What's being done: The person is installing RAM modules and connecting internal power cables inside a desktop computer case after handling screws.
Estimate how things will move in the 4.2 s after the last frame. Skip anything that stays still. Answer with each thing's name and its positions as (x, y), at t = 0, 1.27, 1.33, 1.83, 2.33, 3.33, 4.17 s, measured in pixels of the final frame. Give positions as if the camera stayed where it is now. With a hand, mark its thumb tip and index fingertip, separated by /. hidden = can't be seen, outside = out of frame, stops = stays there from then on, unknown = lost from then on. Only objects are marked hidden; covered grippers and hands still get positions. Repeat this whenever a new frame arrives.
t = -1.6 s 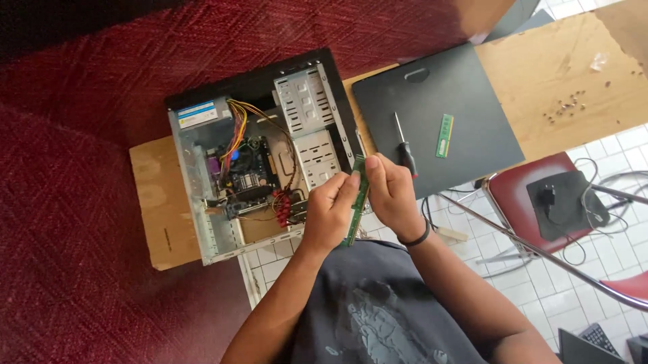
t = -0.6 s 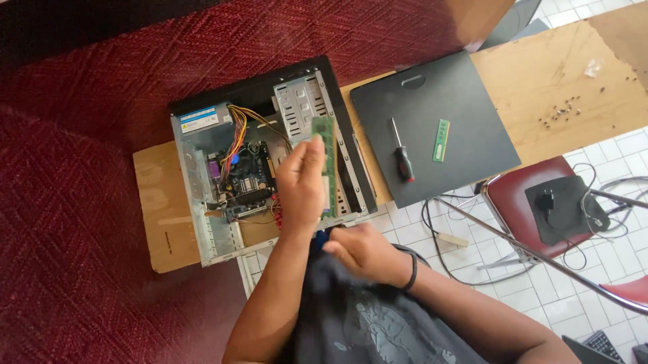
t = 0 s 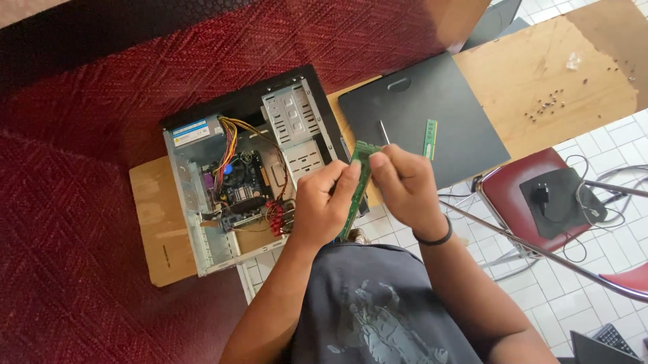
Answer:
green RAM stick: (357, 188) (349, 187) (351, 193) (375, 200) (428, 165) (413, 172) (406, 196)
left hand: (355, 164)/(349, 198) (346, 165)/(344, 198) (349, 169)/(349, 200) (375, 193)/(369, 179) (500, 336)/(524, 283) (314, 210)/(304, 209) (297, 204)/(294, 202)
right hand: (378, 152)/(380, 184) (374, 194)/(374, 217) (374, 194)/(374, 218) (381, 200)/(379, 216) (436, 167)/(429, 177) (417, 171)/(413, 166) (402, 186)/(395, 189)

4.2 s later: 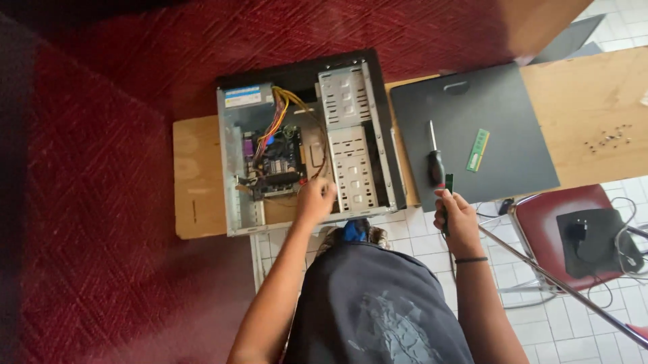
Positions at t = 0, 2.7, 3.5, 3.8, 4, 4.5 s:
green RAM stick: (448, 202) hidden hidden (410, 264) (425, 265) (478, 197)

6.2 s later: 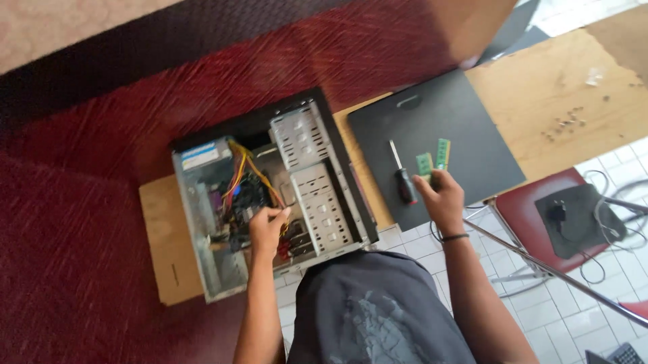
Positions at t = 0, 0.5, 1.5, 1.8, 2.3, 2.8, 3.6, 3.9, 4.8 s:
green RAM stick: (428, 177) (425, 196) (421, 197) (420, 198) (424, 202) (415, 194) (409, 185) (408, 186) (419, 220)
bundle of multicolored power cables: (258, 177) (258, 178) (257, 178) (258, 176) (261, 170) (261, 173) (234, 183) stops
left hand: (288, 210)/(282, 211) (289, 211)/(281, 214) (294, 207)/(283, 212) (295, 206)/(284, 212) (293, 204)/(292, 205) (290, 205)/(285, 208) (237, 224)/(230, 229) (238, 219)/(234, 222) (254, 180)/(256, 178)
right hand: (416, 178)/(427, 174) (416, 197)/(423, 196) (411, 199)/(419, 199) (411, 200)/(418, 200) (414, 205)/(421, 205) (408, 197)/(413, 197) (400, 187)/(402, 185) (400, 190)/(401, 187) (409, 223)/(412, 230)

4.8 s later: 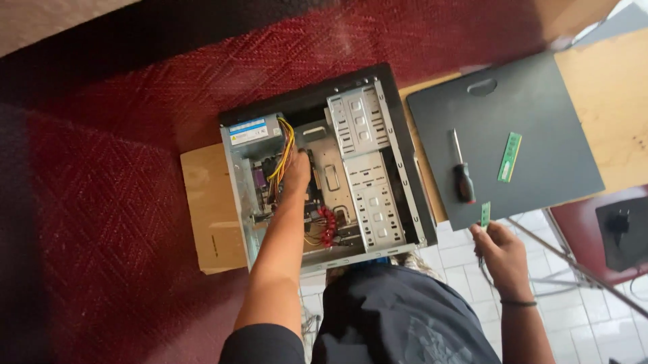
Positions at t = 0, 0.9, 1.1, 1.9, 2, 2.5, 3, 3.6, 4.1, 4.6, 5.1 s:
green RAM stick: (484, 226) (490, 227) (498, 232) (503, 231) (504, 231) (502, 228) (500, 233) (486, 231) (499, 230) (484, 233) (493, 237)
bundle of multicolored power cables: (282, 162) (275, 158) (279, 154) (274, 157) (274, 156) (272, 153) (271, 154) (275, 154) stops
left hand: (299, 160)/(300, 157) (294, 154)/(289, 155) (296, 151)/(284, 147) (284, 154)/(280, 154) (282, 153)/(279, 157) (286, 150)/(283, 151) (286, 152)/(275, 155) (292, 155)/(287, 161) (286, 155)/(286, 158) (296, 160)/(290, 159) (302, 166)/(287, 153)
right hand: (473, 228)/(474, 235) (481, 230)/(482, 230) (489, 236)/(487, 239) (492, 231)/(490, 237) (493, 232)/(492, 239) (492, 229)/(491, 234) (491, 234)/(494, 245) (479, 233)/(481, 234) (490, 232)/(492, 233) (477, 235)/(478, 237) (486, 237)/(486, 237)

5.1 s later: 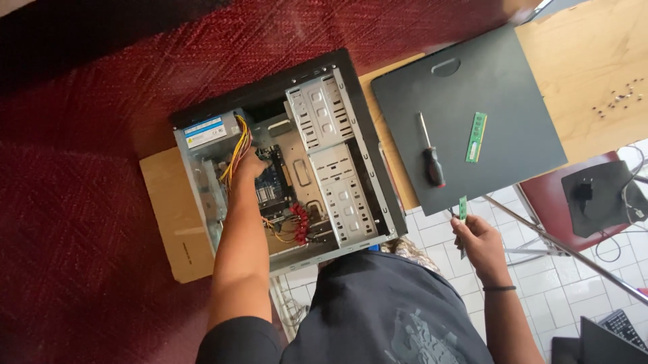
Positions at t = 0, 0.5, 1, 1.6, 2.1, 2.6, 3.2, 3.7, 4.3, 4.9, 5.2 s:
green RAM stick: (463, 221) (433, 195) (324, 198) (281, 180) (291, 163) (287, 166) (291, 165) (290, 165) (271, 162) (270, 167) (270, 153)
left hand: (270, 164)/(253, 151) (281, 189)/(268, 177) (203, 245)/(186, 243) (213, 202)/(197, 199) (208, 209)/(200, 201) (210, 211)/(199, 203) (207, 211)/(199, 203) (208, 210)/(198, 202) (208, 210)/(199, 202) stops
right hand: (456, 223)/(457, 222) (433, 186)/(418, 191) (324, 197)/(321, 194) (281, 180)/(285, 162) (298, 165)/(296, 166) (295, 165)/(288, 162) (299, 163)/(292, 162) (299, 161)/(295, 161) (267, 150)/(268, 153) (265, 155)/(267, 156) (262, 154)/(266, 153)

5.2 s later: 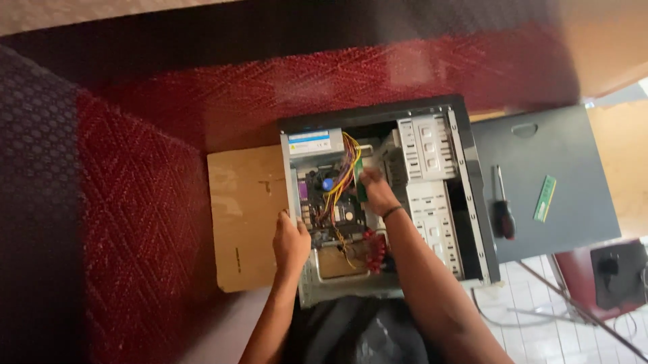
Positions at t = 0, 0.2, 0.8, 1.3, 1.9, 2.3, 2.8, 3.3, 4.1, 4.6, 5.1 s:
green RAM stick: (360, 180) (363, 184) (359, 196) (355, 201) stops
right hand: (354, 179)/(354, 179) (367, 182)/(364, 181) (359, 193)/(360, 195) (354, 191)/(360, 194) stops

